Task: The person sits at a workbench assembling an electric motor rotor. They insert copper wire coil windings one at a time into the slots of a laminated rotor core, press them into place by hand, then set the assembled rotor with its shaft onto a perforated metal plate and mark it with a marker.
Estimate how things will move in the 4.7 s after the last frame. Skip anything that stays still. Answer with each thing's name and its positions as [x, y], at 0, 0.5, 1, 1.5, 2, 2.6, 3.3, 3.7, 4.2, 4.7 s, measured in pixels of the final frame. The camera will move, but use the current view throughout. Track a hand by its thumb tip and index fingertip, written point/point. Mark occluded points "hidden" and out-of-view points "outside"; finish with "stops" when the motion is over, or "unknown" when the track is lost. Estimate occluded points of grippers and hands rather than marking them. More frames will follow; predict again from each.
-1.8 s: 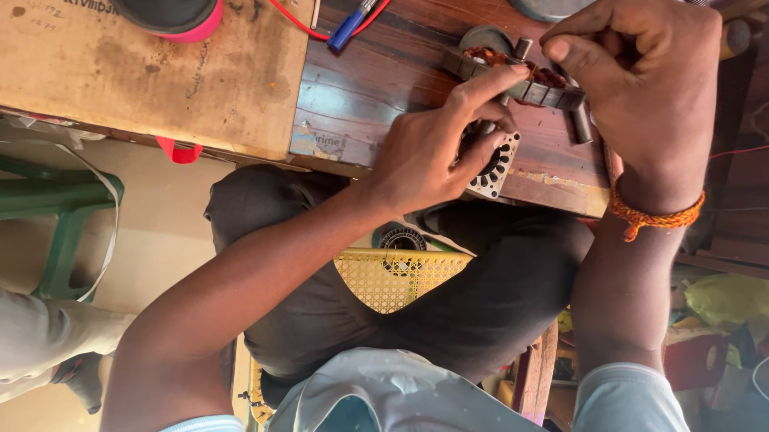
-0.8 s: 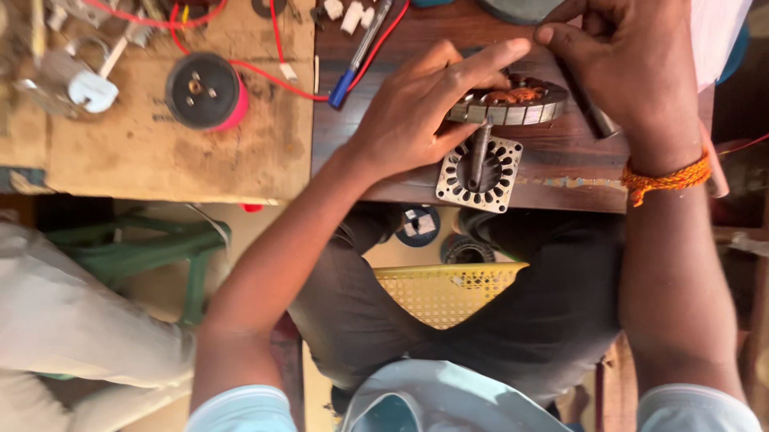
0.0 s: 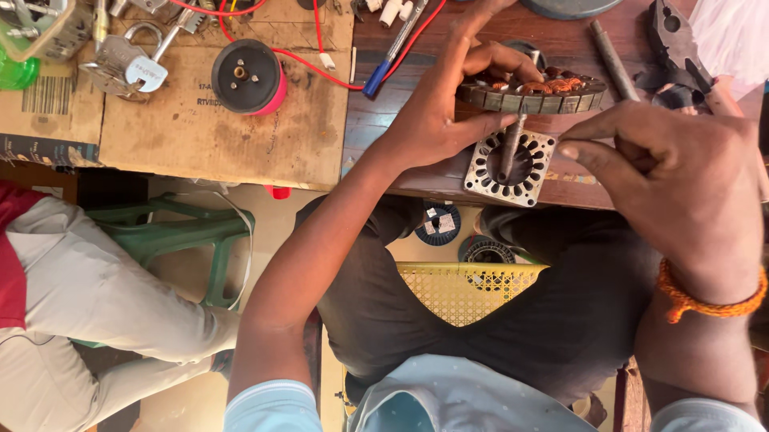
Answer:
laminated motor rotor with copper windings and shaft: [530, 94] [535, 94] [552, 90] [540, 81] [536, 87] [538, 97] [558, 94] [559, 97] [540, 84] [538, 86]
left hand: [518, 117]/[505, 3] [517, 124]/[540, 56] [509, 123]/[554, 120] [529, 128]/[523, 126] [537, 128]/[510, 137] [537, 137]/[526, 135] [546, 119]/[563, 35] [542, 127]/[578, 54] [528, 144]/[530, 137] [537, 141]/[519, 138]
right hand: [575, 147]/[584, 139] [555, 170]/[554, 159] [542, 183]/[541, 171] [586, 156]/[590, 142] [553, 62]/[559, 50] [573, 49]/[581, 40] [605, 118]/[618, 100] [552, 158]/[553, 155] [569, 180]/[568, 171] [595, 129]/[599, 127]

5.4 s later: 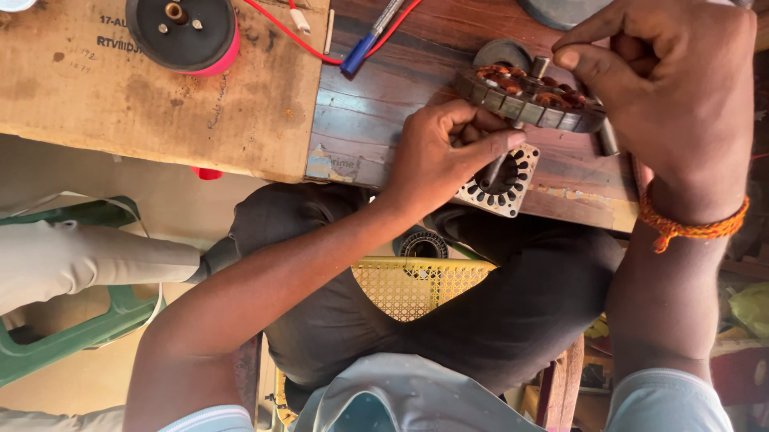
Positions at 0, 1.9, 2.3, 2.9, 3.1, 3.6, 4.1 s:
laminated motor rotor with copper windings and shaft: [529, 98] [479, 95] [512, 104] [509, 103] [509, 104] [512, 100] [506, 89]
left hand: [517, 140]/[510, 133] [538, 399]/outside [499, 135]/[618, 50] [510, 140]/outside [518, 145]/[563, 29] [525, 140]/[560, 79] [513, 148]/[516, 141]
right hand: [569, 48]/[574, 41] [552, 32]/[556, 36] [597, 36]/[600, 40] [585, 180]/[585, 165] [559, 179]/[560, 165] [513, 188]/[515, 179] [521, 200]/[522, 191]

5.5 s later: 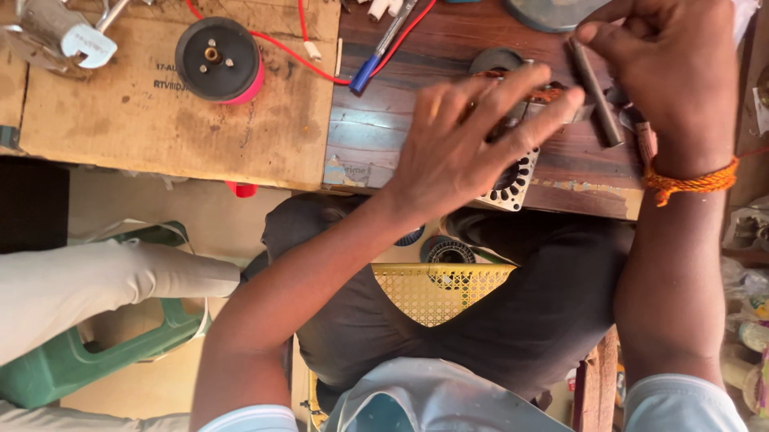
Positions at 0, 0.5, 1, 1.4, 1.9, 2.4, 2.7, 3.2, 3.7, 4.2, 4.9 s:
laminated motor rotor with copper windings and shaft: [529, 98] [532, 99] [540, 101] [522, 87] [528, 93] [541, 105] [549, 104] [547, 98] [541, 105] [546, 108] [519, 81]
left hand: [513, 129]/[556, 112] [522, 124]/[551, 54] [514, 143]/[549, 130] [511, 142]/[497, 143] [505, 126]/[485, 130] [533, 127]/[563, 53] [532, 126]/[554, 65] [522, 121]/[546, 74] [531, 129]/[525, 84] [524, 128]/[544, 73] [512, 134]/[500, 132]
right hand: [593, 31]/[598, 26] [585, 130]/[589, 120] [529, 178]/[528, 168] [568, 158]/[570, 144] [566, 68]/[575, 68] [553, 78]/[570, 71] [563, 52]/[564, 43] [628, 65]/[635, 57] [567, 136]/[570, 127] [533, 164]/[532, 156] [579, 147]/[588, 143]

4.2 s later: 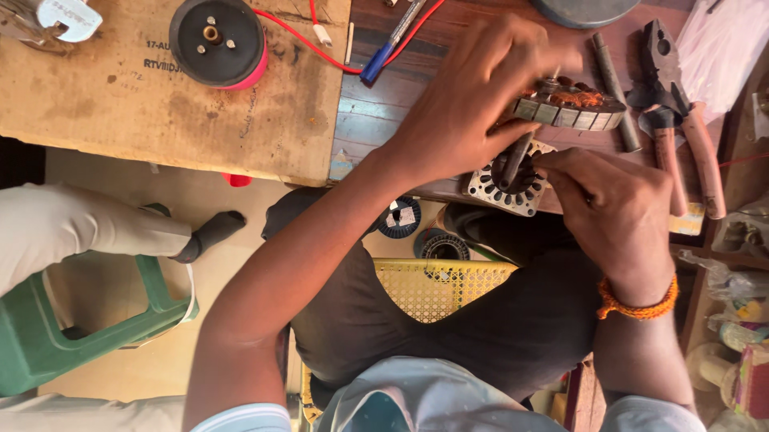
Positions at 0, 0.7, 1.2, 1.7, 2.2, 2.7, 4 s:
laminated motor rotor with copper windings and shaft: [560, 108] [539, 86] [537, 84] [546, 91] [570, 101] [566, 101] [550, 84]
left hand: [542, 130]/[572, 74] [527, 135]/[514, 132] [521, 129]/[505, 133] [544, 144]/[570, 131] [548, 114]/[607, 67] [556, 120]/[606, 55] [526, 139]/[553, 135]
right hand: [545, 167]/[545, 159] [601, 154]/[612, 151] [572, 49]/[584, 38] [607, 21]/[615, 18] [648, 99]/[662, 95] [581, 132]/[578, 119] [529, 196]/[528, 183]

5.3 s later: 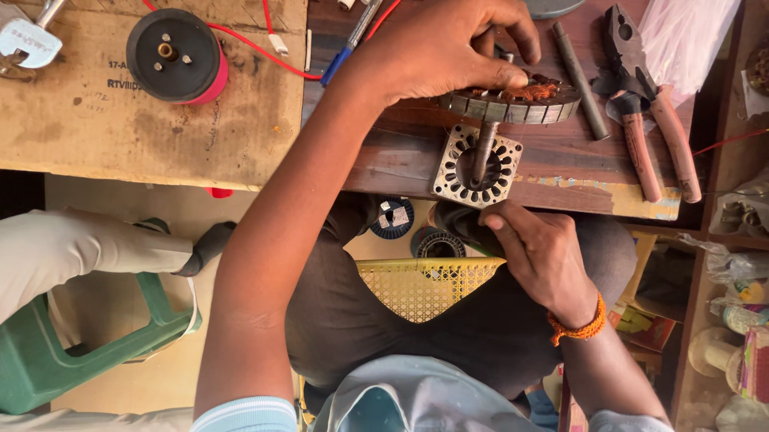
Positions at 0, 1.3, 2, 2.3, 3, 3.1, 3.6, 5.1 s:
laminated motor rotor with copper windings and shaft: [509, 102] [511, 82] [510, 80] [523, 98] [515, 97] [515, 97] [513, 95] [506, 86]
left hand: [521, 84]/[529, 53] [501, 145]/[456, 64] [478, 117]/[426, 41] [517, 129]/[580, 97] [512, 121]/outside [514, 119]/outside [501, 125]/outside [504, 137]/[485, 131]
right hand: [492, 218]/[489, 220] [565, 123]/[565, 119] outside [587, 1]/[609, 10] [588, 153]/[590, 140] [563, 173]/[562, 160] [511, 171]/[507, 164] [542, 43]/[544, 37]

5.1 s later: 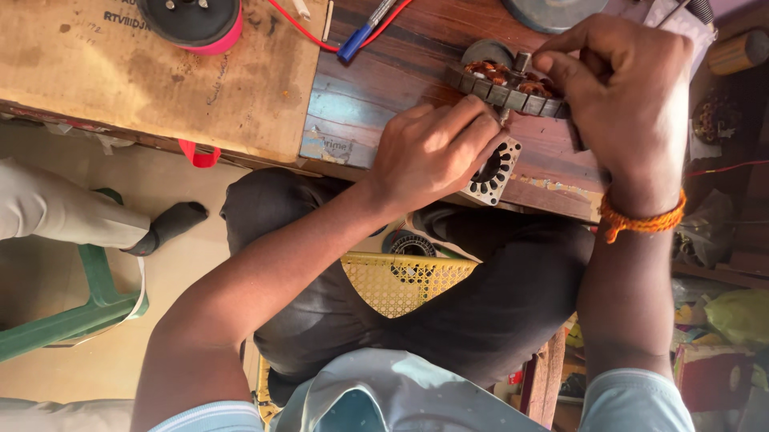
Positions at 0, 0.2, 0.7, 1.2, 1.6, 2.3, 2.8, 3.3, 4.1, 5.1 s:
laminated motor rotor with copper windings and shaft: [512, 90] [516, 95] [541, 100] [519, 91] [520, 91] [511, 85] [509, 87] [517, 92] [531, 96] [511, 86]
left hand: [503, 138]/[488, 129] [488, 138]/[487, 127] [498, 110]/[561, 74] [501, 118]/[529, 65] [499, 117]/[524, 71] [502, 134]/[493, 133] [493, 123]/[475, 124] [483, 125]/[487, 115] [500, 117]/[545, 56] [505, 148]/[515, 142]
right hand: [549, 54]/[552, 49] [555, 46]/[559, 43] [590, 33]/[593, 35] [561, 117]/[574, 108] [535, 134]/[538, 127] [544, 170]/[546, 158] [545, 76]/[555, 68] [561, 33]/[565, 32] [586, 126]/[593, 122] [535, 182]/[533, 174]

